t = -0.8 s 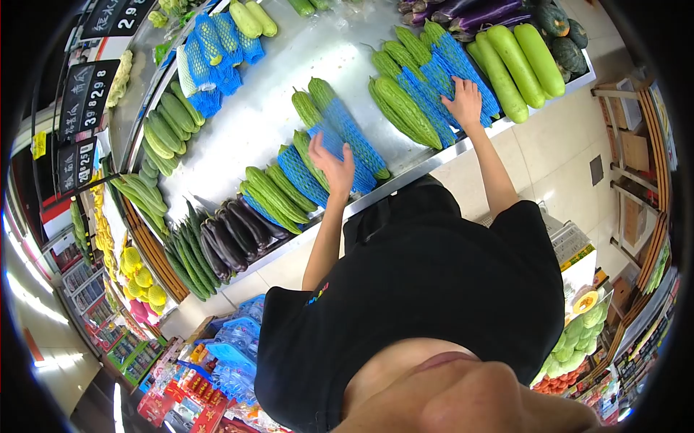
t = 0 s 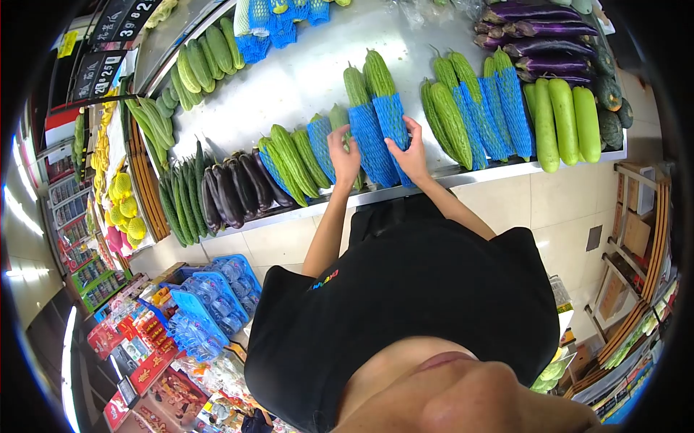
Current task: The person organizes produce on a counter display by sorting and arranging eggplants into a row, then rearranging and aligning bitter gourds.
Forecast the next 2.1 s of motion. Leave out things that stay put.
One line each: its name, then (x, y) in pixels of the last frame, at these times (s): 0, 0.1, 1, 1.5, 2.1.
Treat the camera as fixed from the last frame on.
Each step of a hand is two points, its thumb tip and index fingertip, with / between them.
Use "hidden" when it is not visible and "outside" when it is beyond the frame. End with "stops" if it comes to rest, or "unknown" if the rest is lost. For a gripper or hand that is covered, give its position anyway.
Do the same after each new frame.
bitter gourd in blue foam net: (514, 104) (514, 104) (510, 100) (409, 107) (311, 149)
left hand: (352, 138)/(348, 126) (348, 141)/(342, 129) (391, 124)/(369, 98) (386, 130)/(363, 103) (327, 157)/(327, 149)
right hand: (386, 140)/(405, 116) (381, 149)/(395, 121) (501, 108)/(520, 99) (407, 121)/(414, 108) (333, 144)/(334, 137)

